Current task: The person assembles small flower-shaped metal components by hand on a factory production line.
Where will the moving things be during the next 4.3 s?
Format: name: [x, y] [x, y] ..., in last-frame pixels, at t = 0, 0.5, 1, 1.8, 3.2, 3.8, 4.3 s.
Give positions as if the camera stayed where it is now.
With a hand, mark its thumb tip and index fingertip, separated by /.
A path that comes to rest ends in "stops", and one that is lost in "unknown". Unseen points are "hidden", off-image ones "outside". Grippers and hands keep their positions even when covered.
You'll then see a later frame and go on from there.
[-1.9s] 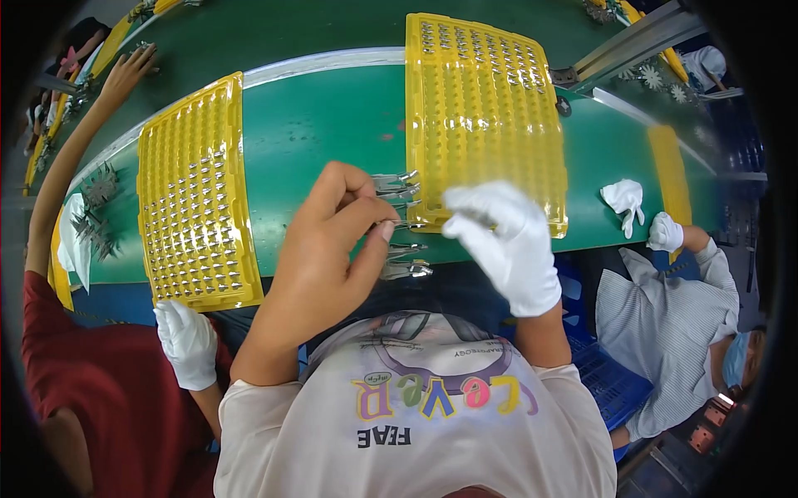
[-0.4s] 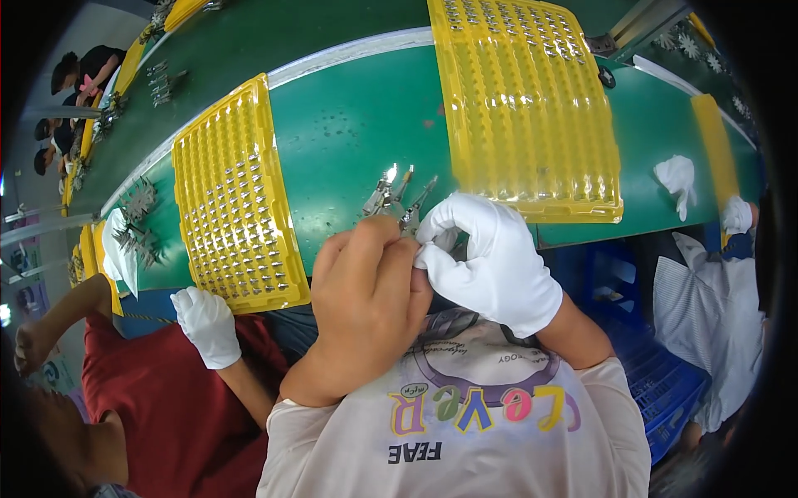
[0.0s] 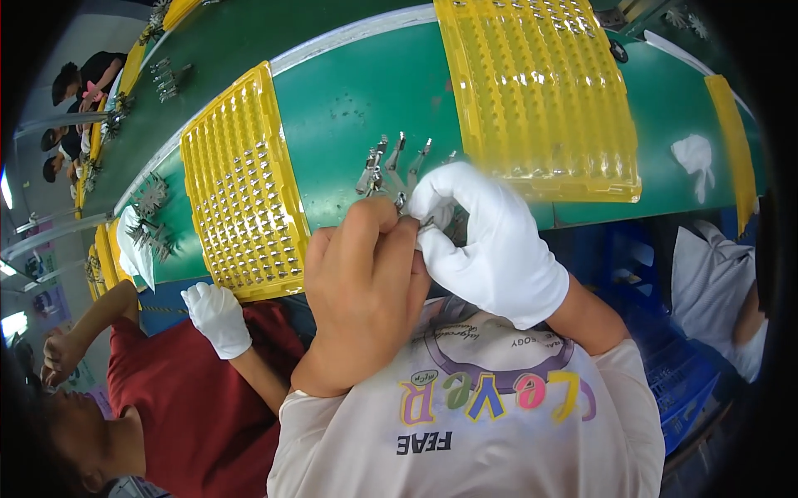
flower-shaped metal holder with silver clips: [399, 189] [407, 201] [394, 197] [433, 209] [448, 192] [398, 179] [389, 176]
left hand: [406, 257]/[408, 227] [413, 241]/[413, 220] [363, 211]/[364, 192] [429, 207]/[437, 188] [440, 223]/[439, 203] [422, 177]/[409, 163] [420, 173]/[402, 164]
right hand: [426, 232]/[427, 207] [430, 234]/[422, 215] [584, 149]/[587, 138] [508, 179]/[512, 162] [523, 171]/[517, 140] [581, 181]/[574, 157] [576, 178]/[575, 160]

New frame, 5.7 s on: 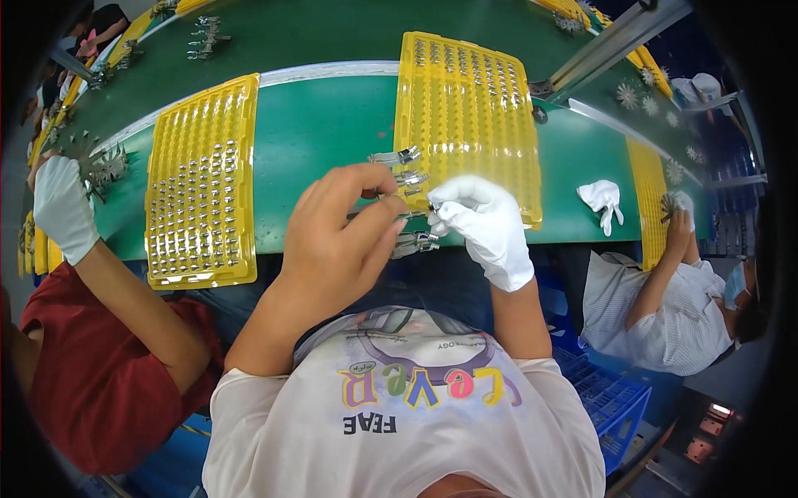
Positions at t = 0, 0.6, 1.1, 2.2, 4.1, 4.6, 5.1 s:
flower-shaped metal holder with silver clips: [401, 203] [393, 175] [395, 122] outside stops
yellow plastic parts tray: [471, 124] [471, 124] [471, 124] [471, 124] [466, 155] [467, 153] [477, 155]
small silver metal clip: [433, 212] [419, 196] hidden hidden hidden hidden hidden
left hand: [393, 224]/[396, 209] [389, 204]/[396, 189] [365, 135]/[364, 126] [387, 28]/[354, 18] [402, 84]/[404, 73] [406, 84]/[409, 72] [414, 89]/[416, 77]
right hand: [436, 208]/[430, 195] [429, 200]/[430, 190] [482, 172]/[486, 141] [463, 233]/[477, 212] [502, 490]/[490, 479] [529, 480]/[513, 472] [631, 459]/[630, 455]

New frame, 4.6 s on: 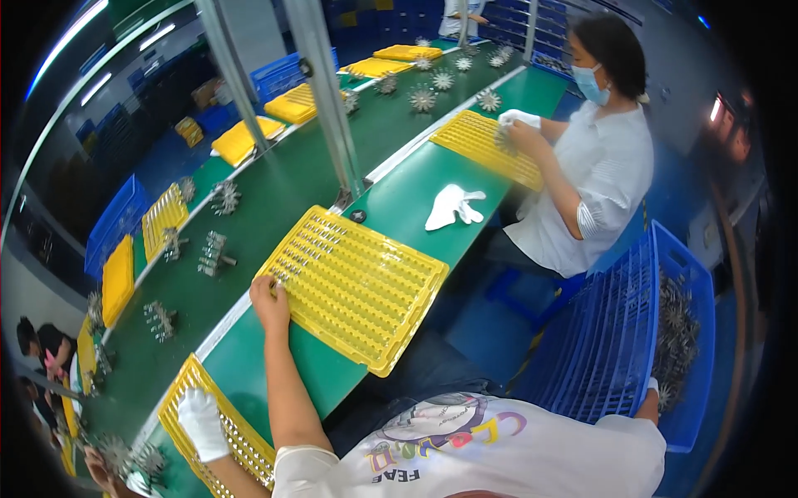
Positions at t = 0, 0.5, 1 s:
bare flower-shaped metal holder: hidden [697, 263] [370, 280]
yellow plastic parts tray: [353, 286] [358, 283] [335, 285]
left hand: [280, 284]/[274, 275] [286, 284]/[279, 275] [316, 321]/[302, 296]
right hand: [667, 380]/[651, 393] [701, 272]/[699, 269] [392, 271]/[391, 268]

